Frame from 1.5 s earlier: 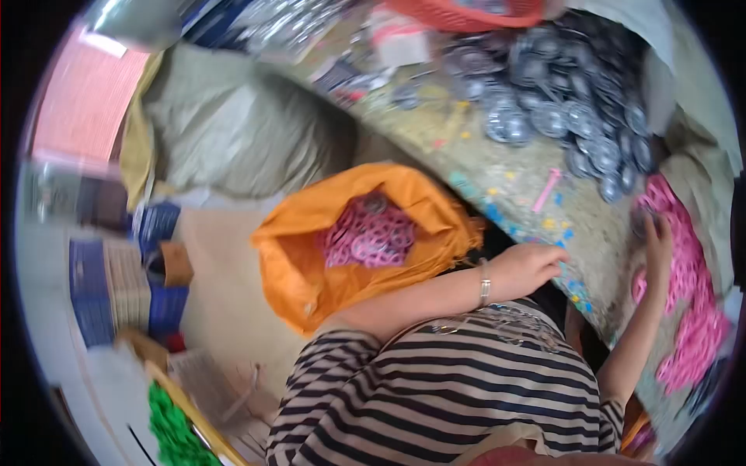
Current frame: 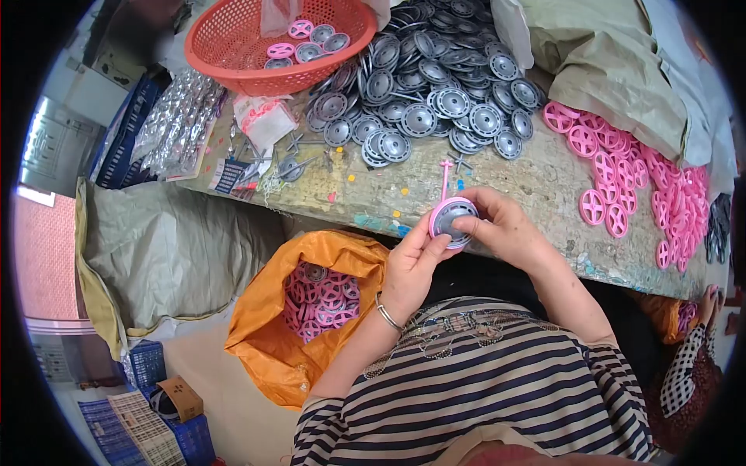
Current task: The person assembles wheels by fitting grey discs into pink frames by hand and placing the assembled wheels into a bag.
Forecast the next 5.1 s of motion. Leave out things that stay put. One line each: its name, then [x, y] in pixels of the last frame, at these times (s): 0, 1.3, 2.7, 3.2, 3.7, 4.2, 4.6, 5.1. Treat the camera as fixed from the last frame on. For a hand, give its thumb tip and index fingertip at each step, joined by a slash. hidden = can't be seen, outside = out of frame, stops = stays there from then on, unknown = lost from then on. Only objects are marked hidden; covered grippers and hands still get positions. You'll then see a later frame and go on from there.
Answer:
grey disc: [456, 224] [343, 289] hidden hidden hidden hidden hidden hidden
pink wheel frame: [452, 221] [353, 281] hidden hidden hidden hidden hidden hidden
grey disc: [508, 143] [508, 143] [455, 209] [452, 234] [451, 241] [393, 264] hidden hidden
pink wheel frame: [592, 207] [592, 207] [430, 205] [451, 230] [440, 236] [407, 248] hidden hidden
grey disc: [521, 123] [521, 123] [521, 123] [521, 123] [521, 123] [521, 123] [521, 123] [549, 142]
left hand: [441, 232]/[444, 206] [335, 282]/[338, 269] [443, 218]/[444, 196] [453, 238]/[457, 217] [460, 236]/[459, 210] [381, 262]/[386, 245] [339, 286]/[338, 283] [422, 271]/[426, 268]
right hand: [457, 223]/[453, 203] [526, 172]/[527, 154] [467, 212]/[464, 177] [471, 243]/[469, 221] [462, 242]/[453, 226] [451, 247]/[439, 237] [493, 167]/[493, 145] [551, 149]/[553, 141]

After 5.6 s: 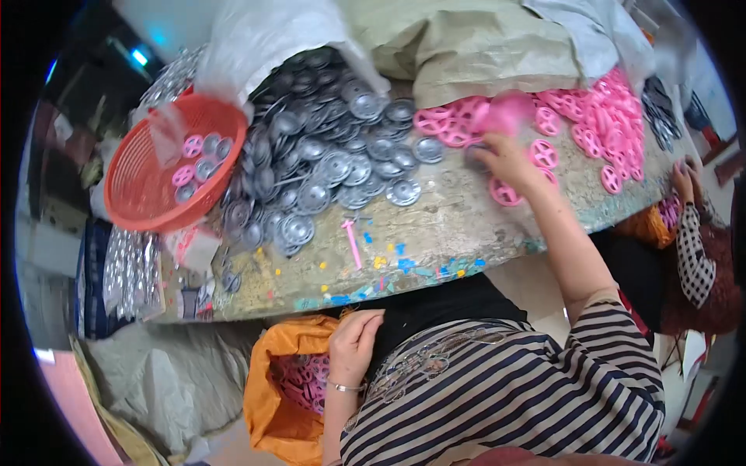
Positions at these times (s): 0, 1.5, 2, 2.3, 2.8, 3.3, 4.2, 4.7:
grey disc: [478, 155] [436, 249] [436, 249] [436, 249] [436, 249] [436, 249] [390, 237] [386, 227]
pink wheel frame: hidden [449, 208] [449, 208] [449, 208] [446, 207] [407, 233] [355, 287] [355, 286]
bunch of pink wheel frames: [472, 119] [466, 129] [414, 148] [413, 155] [397, 148] stops
left hand: [377, 317]/[378, 312] [371, 326]/[374, 320] [379, 320]/[379, 313] [427, 287]/[422, 262] [432, 271]/[431, 246] [373, 270]/[363, 245] [332, 298]/[343, 284] [352, 306]/[345, 292]
right hand: [477, 155]/[478, 146] [474, 108]/[482, 95] [428, 150]/[429, 127] [457, 169]/[455, 154] [443, 216]/[449, 180] [401, 241]/[395, 208] [391, 244]/[377, 220] [397, 241]/[384, 210]

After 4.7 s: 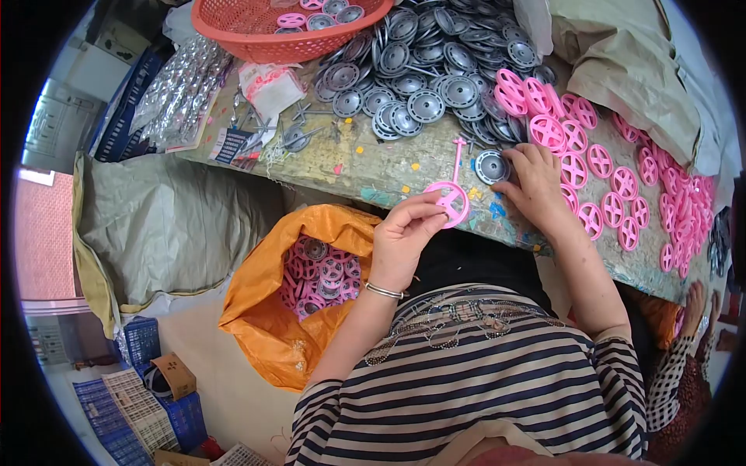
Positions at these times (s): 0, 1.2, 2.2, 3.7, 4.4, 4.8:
grey disc: [492, 167] [460, 214] hidden hidden hidden hidden
pink wheel frame: hidden [533, 173] [535, 135] [455, 202] hidden hidden
grey disc: hidden [501, 140] [501, 140] [458, 206] hidden hidden
pink wheel frame: hidden hidden [512, 96] [512, 96] [517, 91] [461, 179]
left hand: [438, 222]/[439, 203] [450, 226]/[448, 196] [367, 253]/[372, 246] [448, 210]/[452, 185] [324, 266]/[317, 255] [454, 194]/[459, 177]
right hand: [503, 185]/[509, 150] [456, 217]/[454, 200] [539, 146]/[555, 117] [457, 206]/[449, 185] [517, 105]/[525, 96] [473, 216]/[474, 201]

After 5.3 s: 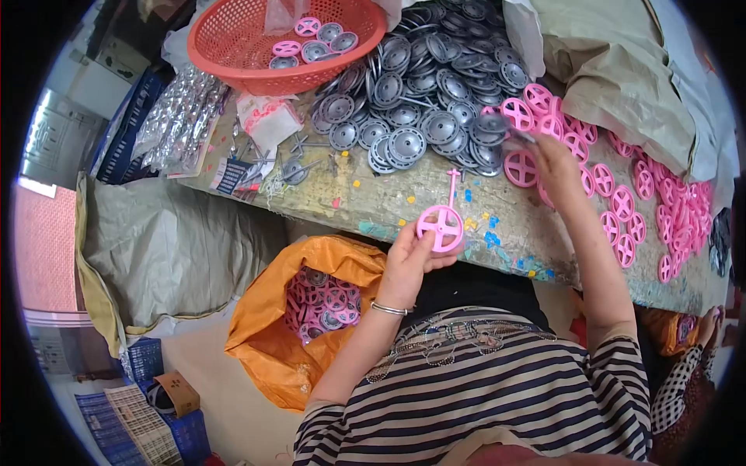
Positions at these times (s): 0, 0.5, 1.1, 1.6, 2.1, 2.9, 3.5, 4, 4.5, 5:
pink wheel frame: [439, 228] [421, 231] [445, 245] [457, 248] [436, 266] hidden hidden hidden hidden hidden
grey disc: [492, 126] [470, 223] [447, 243] [457, 250] [436, 269] hidden hidden hidden hidden hidden
pink wheel frame: [521, 168] [521, 168] [521, 168] [521, 168] [521, 168] [448, 240] [435, 233] [456, 235] [432, 267] hidden
grey disc: hidden [503, 133] [503, 133] [503, 133] [503, 133] [503, 133] [502, 135] [447, 247] [426, 276] hidden
left hand: [431, 230]/[437, 218] [405, 224]/[412, 212] [439, 257]/[445, 225] [449, 256]/[449, 226] [425, 269]/[425, 241] [440, 245]/[445, 232] [436, 248]/[425, 218] [438, 257]/[436, 229] [412, 265]/[417, 253] [319, 299]/[316, 291]
right hand: [531, 153]/[529, 136] [491, 239]/[471, 211] [472, 257]/[452, 231] [463, 252]/[457, 234] [459, 245]/[452, 232] [461, 240]/[457, 232] [515, 131]/[512, 131] [446, 250]/[444, 231] [429, 268]/[427, 261] [511, 131]/[511, 123]

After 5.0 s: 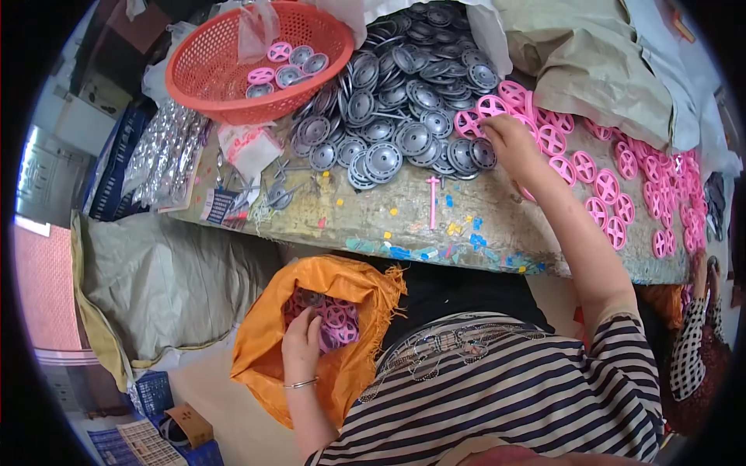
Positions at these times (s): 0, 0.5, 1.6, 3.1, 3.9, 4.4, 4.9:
pink wheel frame: [470, 123] [476, 112] [434, 230] [429, 260] hidden hidden hidden
grey disc: [484, 153] [484, 153] [438, 230] [430, 265] hidden hidden hidden
pink wheel frame: hidden hidden [505, 112] [505, 112] [452, 221] [422, 249] [429, 238]
grey disc: hidden hidden [471, 146] [471, 146] [471, 146] [470, 147] [433, 238]
left hand: [316, 317]/[312, 310] [401, 280]/[402, 270] [431, 238]/[424, 213] [425, 252]/[431, 241] [411, 262]/[404, 233] [406, 245]/[415, 234] [425, 246]/[423, 220]
right hand: [484, 132]/[484, 124] [463, 126]/[478, 118] [450, 226]/[442, 198] [430, 267]/[424, 254] [447, 241]/[448, 197] [470, 157]/[484, 134] [437, 239]/[431, 212]

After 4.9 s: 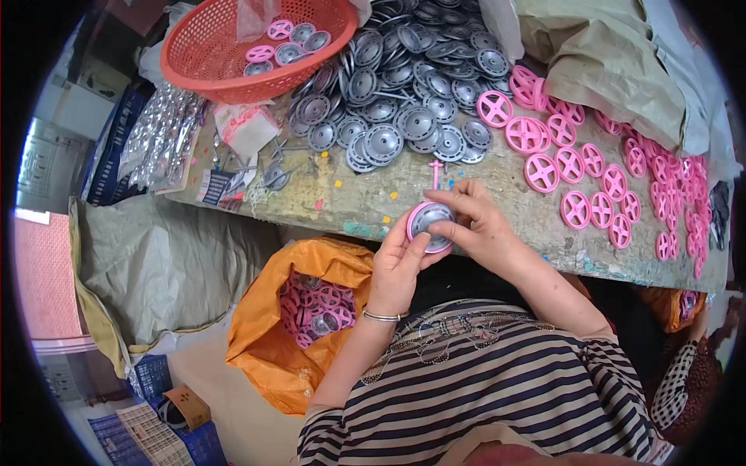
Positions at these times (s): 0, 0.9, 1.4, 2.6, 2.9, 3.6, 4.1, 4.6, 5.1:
pink wheel frame: [494, 108] [494, 108] [483, 108] [431, 234] [399, 260] hidden hidden hidden hidden
grey disc: [477, 134] [477, 134] [477, 134] [430, 241] [399, 264] hidden hidden hidden hidden
pink wheel frame: [523, 134] [523, 134] [523, 134] [523, 134] [523, 134] [534, 134] [428, 243] [433, 226] [440, 247]
grey disc: hidden hidden hidden [451, 147] [451, 147] [451, 147] [456, 146] [459, 154] [428, 245]
left hand: [425, 234]/[424, 206] [317, 296]/[313, 289] [381, 279]/[378, 259] [419, 244]/[420, 219] [382, 262]/[385, 246] [365, 278]/[363, 259] [416, 241]/[421, 230] [416, 236]/[413, 214] [419, 250]/[415, 228]
right hand: [438, 227]/[433, 198] [484, 129]/[483, 130] [474, 121]/[484, 90] [435, 236]/[430, 224] [440, 222]/[433, 212] [540, 116]/[533, 107] [456, 148]/[466, 117] [465, 177]/[462, 159] [449, 261]/[433, 238]

